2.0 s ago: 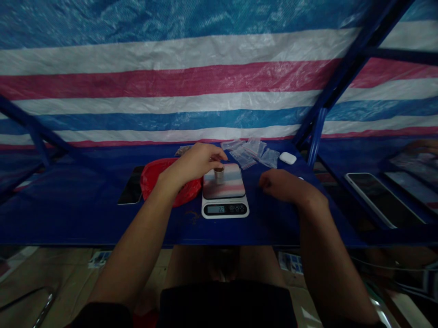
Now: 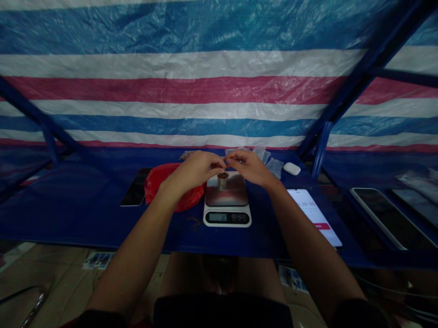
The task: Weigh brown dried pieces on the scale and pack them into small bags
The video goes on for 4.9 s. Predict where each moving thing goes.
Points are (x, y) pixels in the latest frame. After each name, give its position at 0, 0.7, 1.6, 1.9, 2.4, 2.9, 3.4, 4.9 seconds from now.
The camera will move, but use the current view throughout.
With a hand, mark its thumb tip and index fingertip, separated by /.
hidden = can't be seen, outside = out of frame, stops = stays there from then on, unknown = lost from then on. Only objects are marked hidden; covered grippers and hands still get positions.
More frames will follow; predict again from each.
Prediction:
left hand: (223, 170)/(227, 171) (181, 188)/(188, 187) (186, 184)/(194, 185) (194, 173)/(200, 173) (224, 170)/(230, 171) (223, 171)/(230, 173) (222, 172)/(230, 171) (192, 174)/(196, 172)
right hand: (226, 161)/(223, 164) (228, 161)/(225, 163) (226, 164)/(224, 167) (225, 163)/(224, 166) (228, 164)/(223, 166) (226, 169)/(223, 166) (235, 166)/(229, 164) (225, 166)/(231, 161)

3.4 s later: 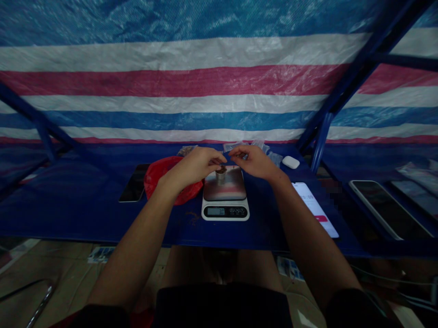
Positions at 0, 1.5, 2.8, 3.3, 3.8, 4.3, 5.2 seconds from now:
left hand: (220, 167)/(228, 166) (189, 169)/(193, 168) (176, 185)/(184, 187) (183, 180)/(185, 181) (218, 162)/(219, 160) (223, 167)/(226, 167) (212, 164)/(216, 163)
right hand: (232, 160)/(227, 158) (222, 161)/(229, 155) (220, 159)/(219, 158) (221, 156)/(220, 157) (223, 155)/(222, 155) (226, 154)/(224, 154) (251, 162)/(246, 156)

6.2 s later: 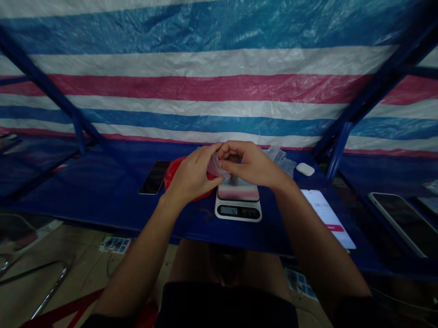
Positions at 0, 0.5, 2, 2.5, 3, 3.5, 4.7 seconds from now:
small clear measuring cup: hidden hidden (225, 171) (222, 171) (219, 167) (215, 159) (239, 178)
small clear zip bag: (216, 167) (205, 169) (208, 177) (204, 177) (202, 175) (201, 169) (226, 141)
left hand: (224, 175)/(223, 144) (216, 178)/(206, 155) (218, 187)/(215, 166) (216, 185)/(214, 164) (217, 183)/(213, 163) (218, 178)/(212, 157) (237, 145)/(233, 125)
right hand: (219, 166)/(218, 163) (217, 163)/(209, 162) (225, 177)/(221, 169) (222, 178)/(213, 170) (220, 178)/(211, 167) (215, 169)/(201, 158) (238, 185)/(234, 171)

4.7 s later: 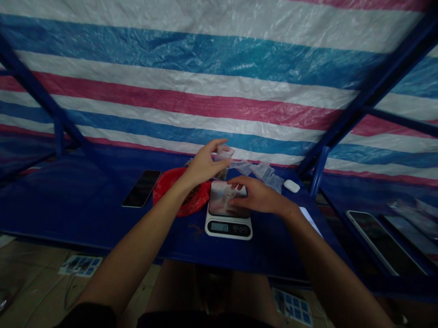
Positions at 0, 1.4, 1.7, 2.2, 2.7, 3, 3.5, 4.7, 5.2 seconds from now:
small clear zip bag: (222, 158) hidden hidden (219, 174) stops
left hand: (232, 161)/(228, 142) (156, 170)/(156, 176) (162, 170)/(164, 175) (144, 181)/(144, 178) (180, 224)/(187, 222) (188, 221)/(194, 220) (186, 217)/(191, 215) (186, 217)/(189, 218) (180, 214)/(184, 208)
right hand: (230, 200)/(226, 186) (202, 186)/(196, 191) (200, 202)/(197, 204) (185, 196)/(181, 196) (186, 189)/(182, 194) (186, 186)/(180, 189) (228, 184)/(222, 187) (197, 178)/(189, 184) (179, 199)/(175, 202)

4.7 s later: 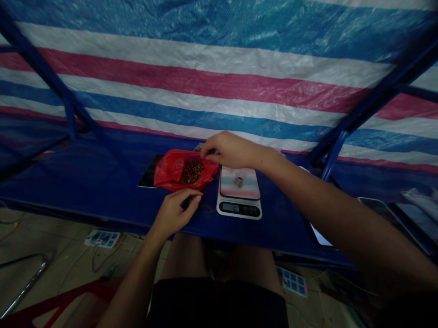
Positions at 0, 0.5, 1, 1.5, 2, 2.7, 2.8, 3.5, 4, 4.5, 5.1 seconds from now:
left hand: (199, 196)/(201, 197) (193, 193)/(197, 188) (199, 196)/(202, 189) (203, 201)/(209, 187) (202, 199)/(207, 187) (202, 199)/(206, 188) (203, 199)/(205, 191) (211, 195)/(212, 195) (240, 172)/(241, 172) (173, 167)/(166, 161) (171, 154)/(172, 153)
right hand: (210, 159)/(201, 165) (190, 180)/(187, 183) (196, 173)/(193, 176) (227, 167)/(219, 171) (243, 175)/(237, 177) (244, 176)/(238, 176) (243, 176)/(237, 175) (245, 167)/(239, 171) (249, 166)/(243, 170) (200, 169)/(195, 175) (193, 183)/(191, 177)

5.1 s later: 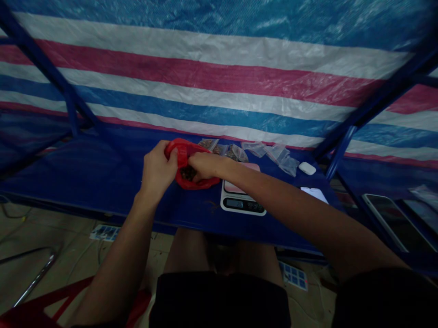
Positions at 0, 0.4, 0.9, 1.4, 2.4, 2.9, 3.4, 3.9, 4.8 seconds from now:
left hand: (175, 150)/(176, 149) (187, 179)/(187, 173) (197, 182)/(202, 182) (198, 181)/(202, 181) (199, 183)/(203, 182) (204, 186)/(206, 189) stops
right hand: (197, 179)/(194, 173) (200, 168)/(196, 171) (211, 156)/(205, 159) (249, 172)/(245, 174) (222, 156)/(213, 162) (199, 174)/(198, 176) (199, 169)/(198, 171) (236, 160)/(231, 164) (249, 168)/(243, 173)

